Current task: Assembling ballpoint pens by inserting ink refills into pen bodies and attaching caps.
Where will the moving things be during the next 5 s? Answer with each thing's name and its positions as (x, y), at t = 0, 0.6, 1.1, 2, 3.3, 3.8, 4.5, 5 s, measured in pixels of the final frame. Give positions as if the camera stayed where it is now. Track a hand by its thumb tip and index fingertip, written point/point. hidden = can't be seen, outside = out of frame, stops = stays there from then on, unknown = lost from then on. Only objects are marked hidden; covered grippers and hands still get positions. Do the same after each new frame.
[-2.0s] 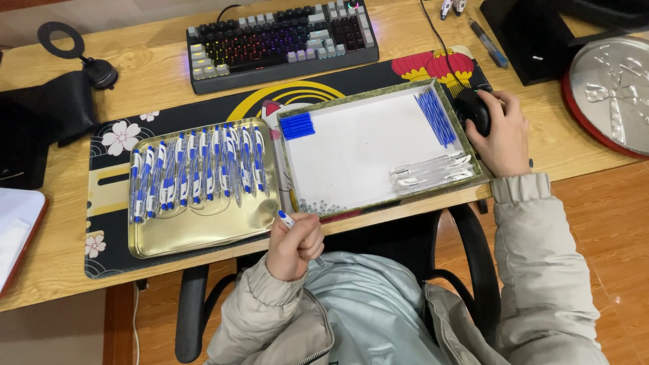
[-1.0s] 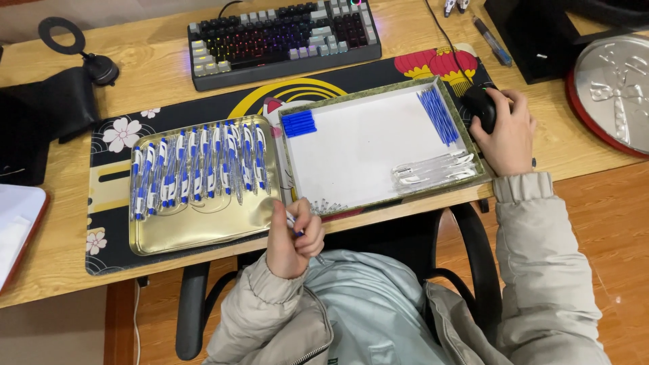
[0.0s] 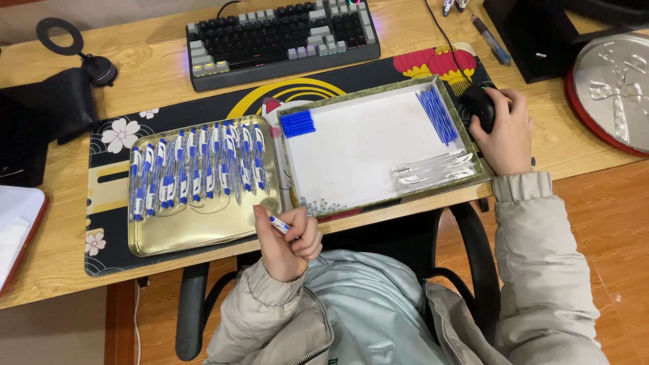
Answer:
blue and white ballpoint pen: (287, 230) (285, 233) (289, 220) (211, 161) stops
left hand: (255, 207)/(289, 239) (275, 210)/(284, 239) (296, 216)/(285, 213) (204, 186)/(203, 160) (218, 184)/(213, 170) (225, 179)/(214, 171) (384, 176)/(378, 156) (378, 177)/(391, 181)

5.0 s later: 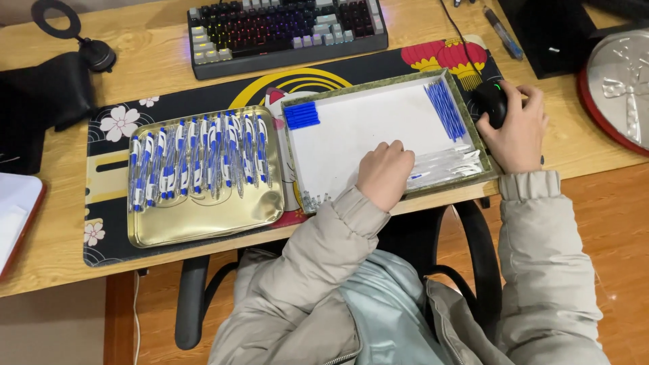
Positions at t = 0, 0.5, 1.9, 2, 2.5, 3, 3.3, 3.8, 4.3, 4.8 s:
clear pen body with white clip: (434, 156) (430, 153) (317, 195) (315, 194) (290, 183) (268, 180) (276, 178) (289, 185) (302, 193) (308, 197)
small metal spring: hidden hidden hidden hidden hidden hidden hidden (328, 191) (344, 173) (329, 176)
left hand: (383, 173)/(397, 177) (387, 169)/(402, 168) (326, 209)/(328, 181) (324, 207)/(327, 179) (299, 201)/(296, 166) (280, 198)/(277, 166) (286, 198)/(285, 165) (295, 193)/(298, 164) (306, 195)/(311, 173) (314, 200)/(322, 174)
right hand: (487, 116)/(501, 84) (485, 116)/(502, 84) (422, 131)/(435, 127) (426, 130)/(437, 127) (414, 128)/(423, 121) (312, 189)/(310, 187) (319, 197)/(319, 196) (328, 191)/(328, 191) (349, 176)/(347, 173) (334, 179)/(331, 179)

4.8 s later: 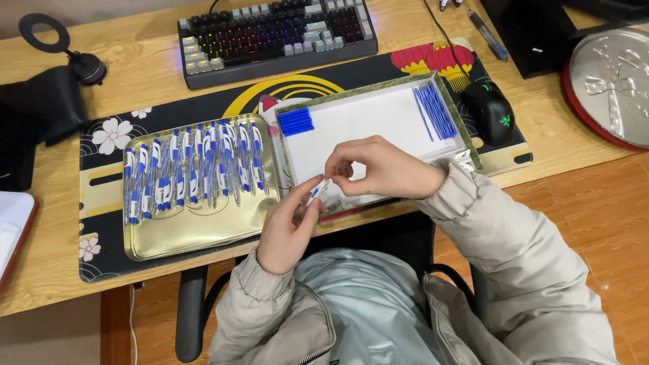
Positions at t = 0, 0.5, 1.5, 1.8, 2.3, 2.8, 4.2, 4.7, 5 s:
clear pen body with white clip: (308, 201) (308, 201) (307, 205) (305, 203) (308, 202) (310, 201) (309, 222) (316, 227) (317, 224)
left hand: (314, 203)/(321, 177) (314, 202)/(322, 178) (320, 205)/(329, 182) (315, 204)/(319, 175) (316, 203)/(322, 177) (316, 204)/(324, 178) (332, 218)/(336, 213) (342, 223)/(346, 217) (340, 223)/(343, 213)
right hand: (334, 182)/(332, 182) (335, 180)/(331, 181) (333, 183)/(330, 181) (379, 131)/(379, 118) (432, 119)/(432, 112) (432, 113)/(436, 106) (423, 117)/(419, 99) (471, 111)/(484, 85) (482, 83)/(492, 57)

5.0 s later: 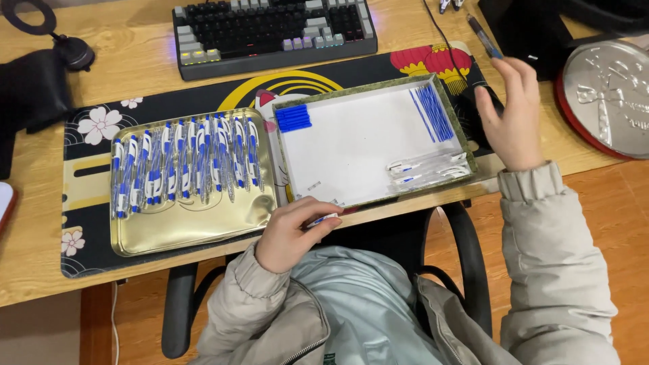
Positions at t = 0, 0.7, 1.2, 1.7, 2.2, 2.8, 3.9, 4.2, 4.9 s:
clear pen body with white clip: (313, 222) (309, 220) (299, 211) (291, 208) (294, 214) (307, 213) (284, 225) stops
blue pen cap: hidden (288, 127) (311, 136) (336, 146) (335, 198) (332, 202) (269, 199) (249, 194) (253, 193)
left hand: (337, 221)/(340, 212) (334, 218)/(338, 204) (318, 206)/(319, 188) (308, 196)/(311, 186) (314, 203)/(320, 193) (320, 209)/(324, 203) (271, 189)/(273, 221) (242, 182)/(257, 218) (243, 184)/(262, 218)
right hand: (481, 86)/(493, 60) (300, 128)/(297, 128) (310, 143)/(307, 138) (343, 149)/(338, 144) (335, 202)/(330, 199) (344, 207)/(333, 200) (488, 86)/(496, 70) (485, 90)/(501, 74) (475, 104)/(488, 83)

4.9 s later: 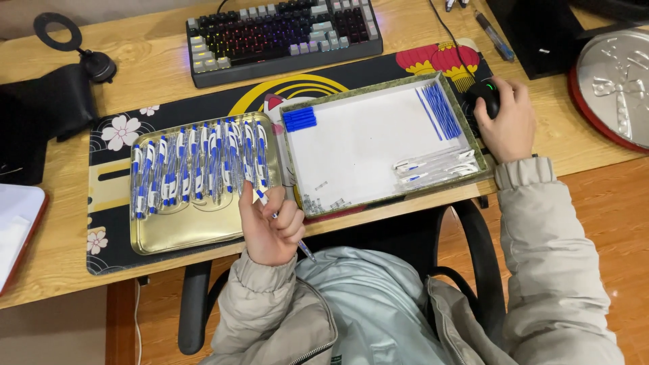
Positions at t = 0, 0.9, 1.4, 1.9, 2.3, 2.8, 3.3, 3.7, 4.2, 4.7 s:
clear pen body with white clip: (284, 224) (285, 225) (285, 226) (283, 229) (285, 231) (284, 227) (238, 217) (176, 213) (125, 198) (163, 167)
blue pen cap: (259, 193) (262, 193) (261, 192) (256, 199) (257, 197) (258, 194) (221, 176) (138, 193) (98, 197) hidden
black computer mouse: (486, 101) (485, 102) (485, 102) (484, 101) (484, 101) (483, 100) (482, 100) (477, 100) stops
left hand: (248, 184)/(268, 217) (265, 190)/(268, 214) (255, 185)/(268, 212) (247, 186)/(263, 217) (272, 192)/(263, 218) (257, 189)/(265, 217) (216, 184)/(243, 199) (142, 195)/(169, 207) (117, 190)/(103, 193) (160, 176)/(156, 177)

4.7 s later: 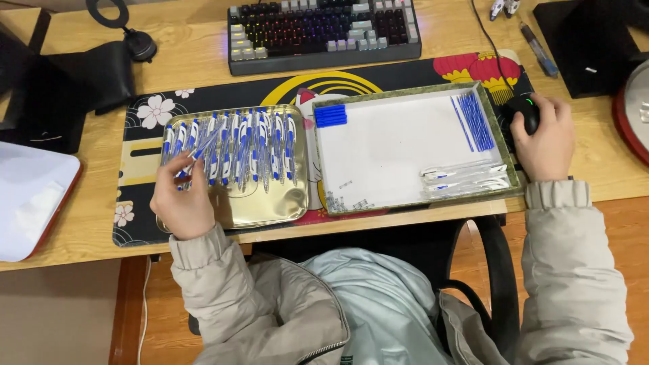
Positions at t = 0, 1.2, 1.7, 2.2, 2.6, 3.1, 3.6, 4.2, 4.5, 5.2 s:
clear pen body with white clip: (464, 177) (464, 177) (464, 177) (464, 177) (464, 177) (473, 175) (472, 175) (455, 186) (352, 182) (313, 186)
black computer mouse: (522, 117) (525, 117) (526, 117) (525, 117) (524, 117) (525, 119) (525, 120) (527, 119) (527, 118) (533, 124)
left hand: (195, 159)/(191, 160) (199, 171)/(194, 164) (201, 170)/(192, 162) (255, 165)/(245, 152) (445, 199)/(443, 177) (467, 179)/(453, 179) (430, 179)/(447, 184) (436, 196)/(447, 178) (334, 199)/(332, 189) (297, 188)/(285, 171)
right hand: (520, 114)/(531, 96) (521, 115)/(534, 98) (521, 117)/(535, 96) (521, 116)/(534, 97) (521, 114)/(532, 95) (521, 117)/(533, 97) (521, 117)/(533, 99) (522, 118)/(535, 101) (523, 117)/(535, 96) (530, 108)/(547, 91)

